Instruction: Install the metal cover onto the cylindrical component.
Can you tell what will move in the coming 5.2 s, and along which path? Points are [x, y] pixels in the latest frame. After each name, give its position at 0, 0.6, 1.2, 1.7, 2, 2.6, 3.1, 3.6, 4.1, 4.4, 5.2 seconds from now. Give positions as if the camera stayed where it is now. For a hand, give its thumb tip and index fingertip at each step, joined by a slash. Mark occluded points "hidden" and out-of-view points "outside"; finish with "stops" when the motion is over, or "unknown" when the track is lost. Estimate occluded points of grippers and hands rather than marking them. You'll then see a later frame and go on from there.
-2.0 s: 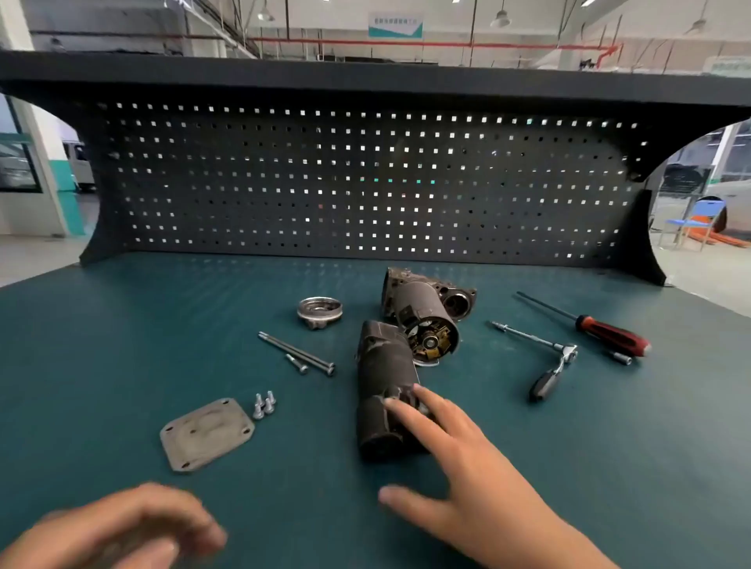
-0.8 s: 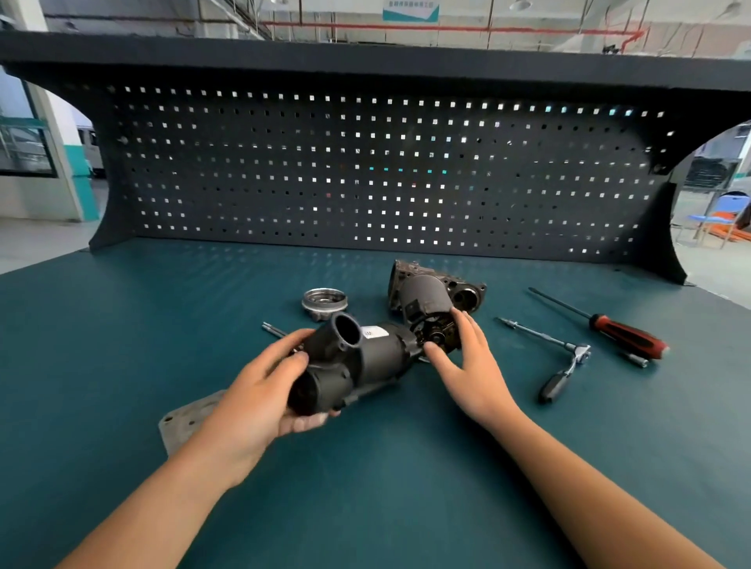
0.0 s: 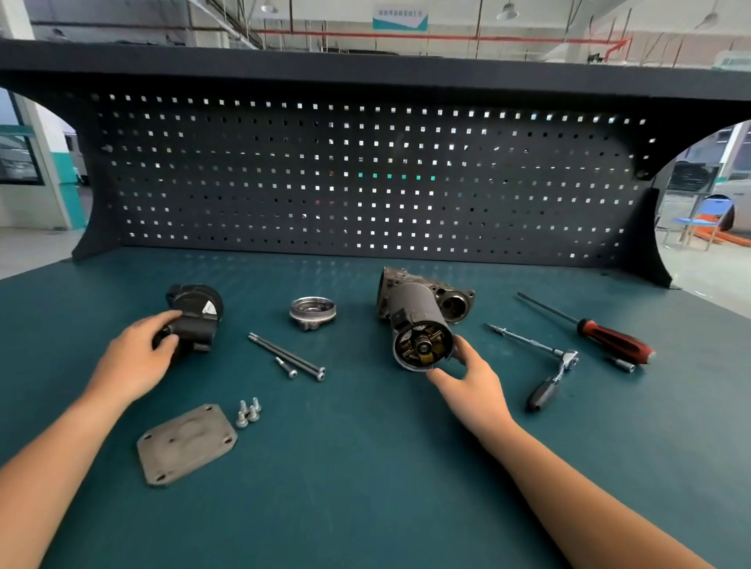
round metal end cover: [312, 311] [318, 307] [329, 254] [413, 329] [404, 341] [420, 354] [421, 350] [416, 350] [406, 348] [408, 348] [491, 373]
left hand: [169, 338]/[177, 313] [312, 328]/[314, 309] [310, 268]/[307, 258] [380, 360]/[390, 334] [377, 363]/[385, 313] [401, 359]/[411, 324] [381, 363]/[362, 335] [391, 364]/[378, 359] [381, 356]/[374, 358] [382, 356]/[375, 357] [400, 321]/[399, 297]
right hand: [428, 366]/[439, 331] [419, 377]/[436, 330] [427, 363]/[445, 327] [404, 365]/[427, 296] [404, 360]/[413, 341] [420, 371]/[426, 341] [439, 337]/[443, 321] [438, 338]/[442, 323] [429, 338]/[434, 325] [429, 336]/[435, 322] [509, 345]/[510, 369]

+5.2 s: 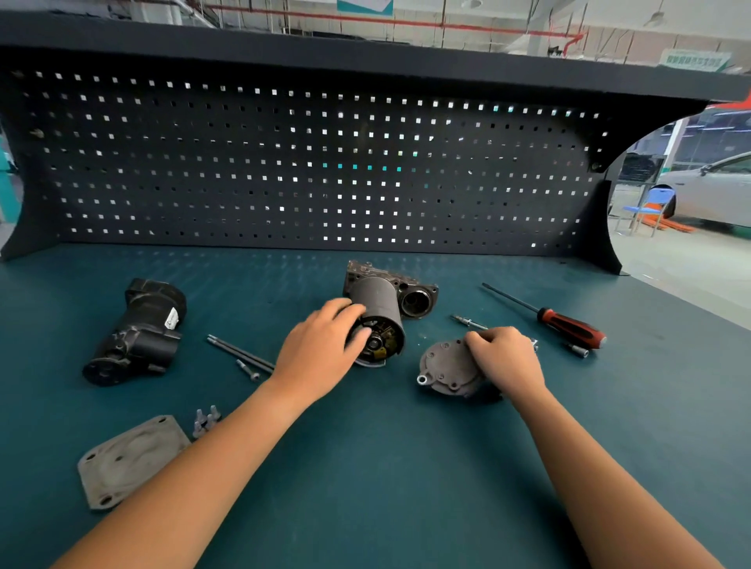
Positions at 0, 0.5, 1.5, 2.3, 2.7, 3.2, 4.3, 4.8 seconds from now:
round metal end cover: [453, 368] [441, 364] [441, 364] [441, 364] [441, 364] [441, 364] [471, 366] [415, 359]
gray cylindrical motor with cast base: [378, 309] [364, 306] [378, 310] [379, 317] [372, 311] [349, 304] [371, 308] [371, 308]
left hand: [364, 318]/[363, 294] [333, 321]/[339, 309] [334, 344]/[327, 323] [406, 237]/[401, 246] [381, 221]/[390, 228] [287, 254]/[290, 257] [356, 304]/[363, 284] [397, 382]/[390, 351]
right hand: [473, 337]/[474, 361] [423, 310]/[440, 289] [406, 238]/[408, 235] [387, 285]/[415, 295] [353, 295]/[376, 309] [320, 310]/[350, 293] [463, 390]/[475, 328] [424, 357]/[423, 358]

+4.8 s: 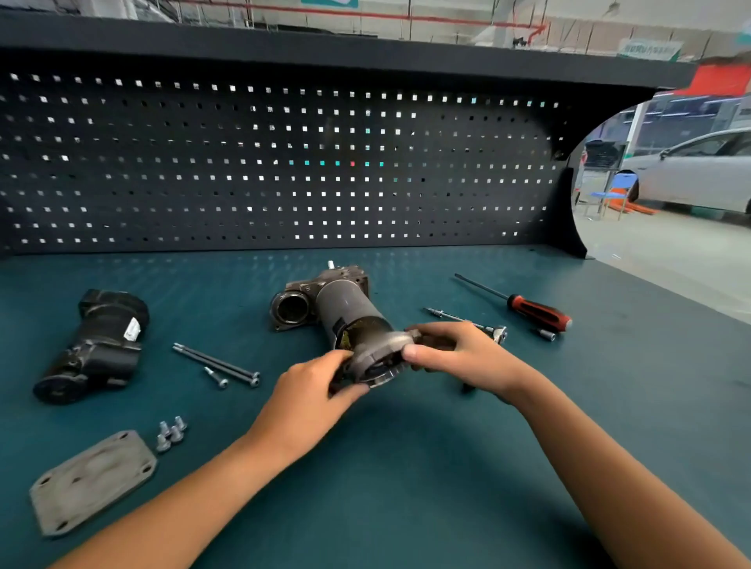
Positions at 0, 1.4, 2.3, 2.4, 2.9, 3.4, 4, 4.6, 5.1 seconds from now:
round metal end cover: [380, 354] [364, 325] [357, 355] [354, 354] [355, 352] [358, 345] stops
left hand: [369, 378]/[361, 348] [338, 396]/[353, 363] [332, 365]/[330, 362] [325, 366]/[325, 362] [352, 375]/[334, 379] [368, 376]/[335, 382] [371, 379]/[346, 386] [365, 376]/[333, 370] [353, 359]/[336, 304]
right hand: [393, 351]/[394, 353] [386, 359]/[369, 354] [383, 355]/[386, 353] [380, 354]/[384, 352] [373, 337]/[379, 318] [374, 331]/[376, 311] [372, 332]/[373, 314] [366, 366]/[369, 299] [357, 366]/[366, 298]

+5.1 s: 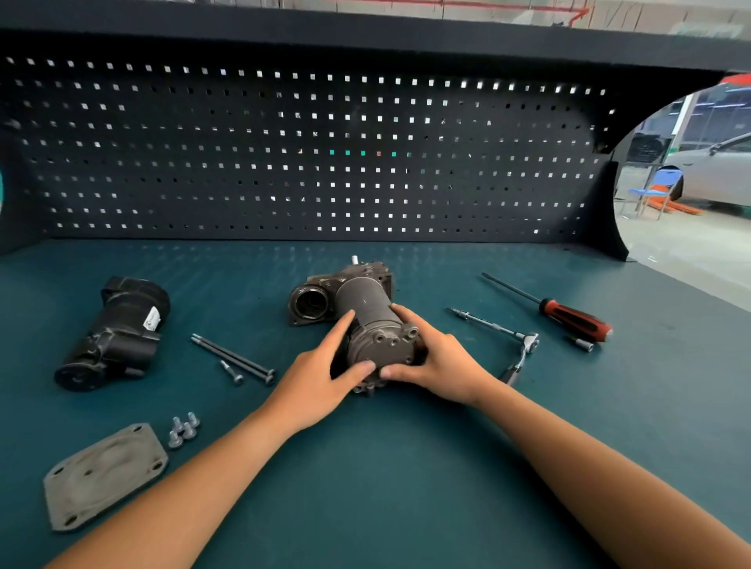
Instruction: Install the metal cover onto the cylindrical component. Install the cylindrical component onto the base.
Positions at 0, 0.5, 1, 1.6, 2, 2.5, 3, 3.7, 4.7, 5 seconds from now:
round metal end cover: [383, 351] [365, 343] [368, 340] [370, 266] [355, 203] [358, 202] [376, 203] [389, 196] [384, 188] [384, 188]
gray cylindrical motor with cast base: [361, 302] [354, 298] [356, 295] [344, 320] [352, 285] [347, 289] [360, 297] [369, 302] stops
left hand: [372, 363]/[356, 304] [349, 344]/[336, 298] [356, 348]/[341, 299] [355, 250]/[357, 276] [338, 180]/[336, 231] [338, 173]/[343, 218] [348, 163]/[358, 203] [402, 264]/[374, 218] [414, 257]/[376, 223] [414, 255]/[376, 220]
right hand: [375, 370]/[388, 298] [357, 362]/[379, 293] [359, 361]/[371, 293] [365, 269]/[362, 258] [345, 176]/[350, 208] [316, 273]/[359, 221] [340, 276]/[344, 237] [378, 283]/[381, 245] [347, 185]/[349, 161] [344, 186]/[346, 166]

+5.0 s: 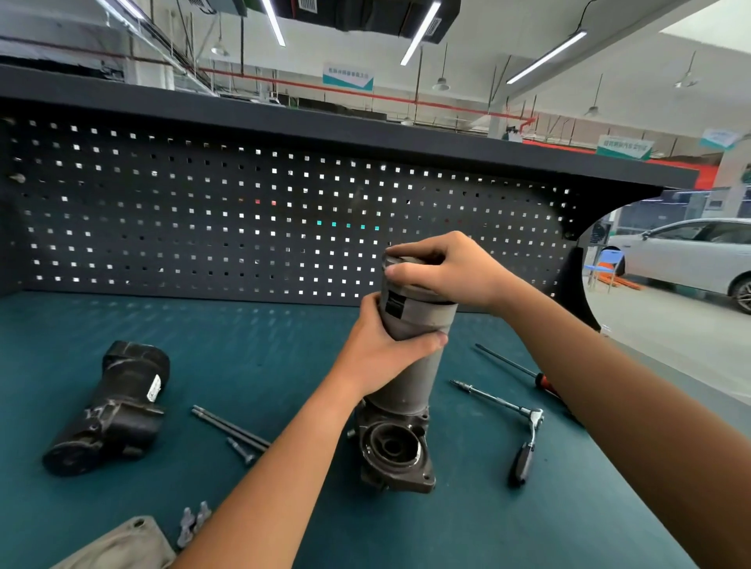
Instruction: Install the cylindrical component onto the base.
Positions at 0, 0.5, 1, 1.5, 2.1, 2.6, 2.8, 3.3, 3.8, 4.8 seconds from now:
right hand: [382, 269]/[379, 250] [384, 273]/[382, 252] [392, 254]/[384, 259] [400, 249]/[389, 257] [387, 246]/[383, 274] [383, 264]/[378, 262] [386, 262]/[379, 260] [386, 253]/[383, 276] [394, 265]/[384, 264] [374, 270]/[383, 254]

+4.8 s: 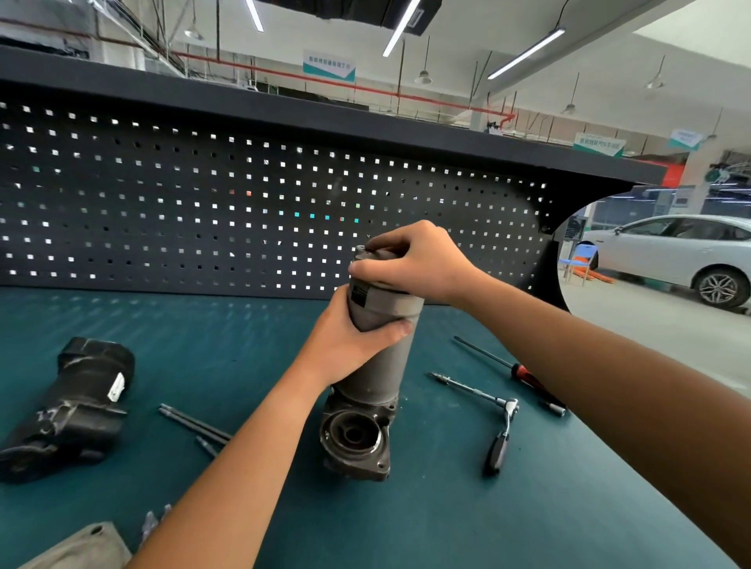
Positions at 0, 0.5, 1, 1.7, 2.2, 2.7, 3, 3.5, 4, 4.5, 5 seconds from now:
round metal end cover: [385, 267] [393, 242] [386, 267] [384, 268] [382, 272] [384, 268] [385, 269] [383, 270] [382, 269] [380, 268] [391, 268]
left hand: [407, 323]/[378, 288] [407, 327]/[379, 291] [407, 325]/[379, 289] [406, 324]/[376, 290] [402, 323]/[375, 291] [407, 320]/[375, 287] [408, 321]/[375, 287] [406, 323]/[376, 291] [406, 320]/[377, 289] [406, 320]/[379, 289] [408, 320]/[334, 228]
right hand: [348, 261]/[358, 245] [364, 205]/[369, 233] [355, 244]/[359, 250] [352, 244]/[356, 243] [352, 245]/[357, 249] [352, 247]/[354, 248] [353, 249]/[353, 247] [357, 251]/[352, 248] [354, 254]/[340, 250] [354, 251]/[341, 255] [405, 187]/[370, 195]

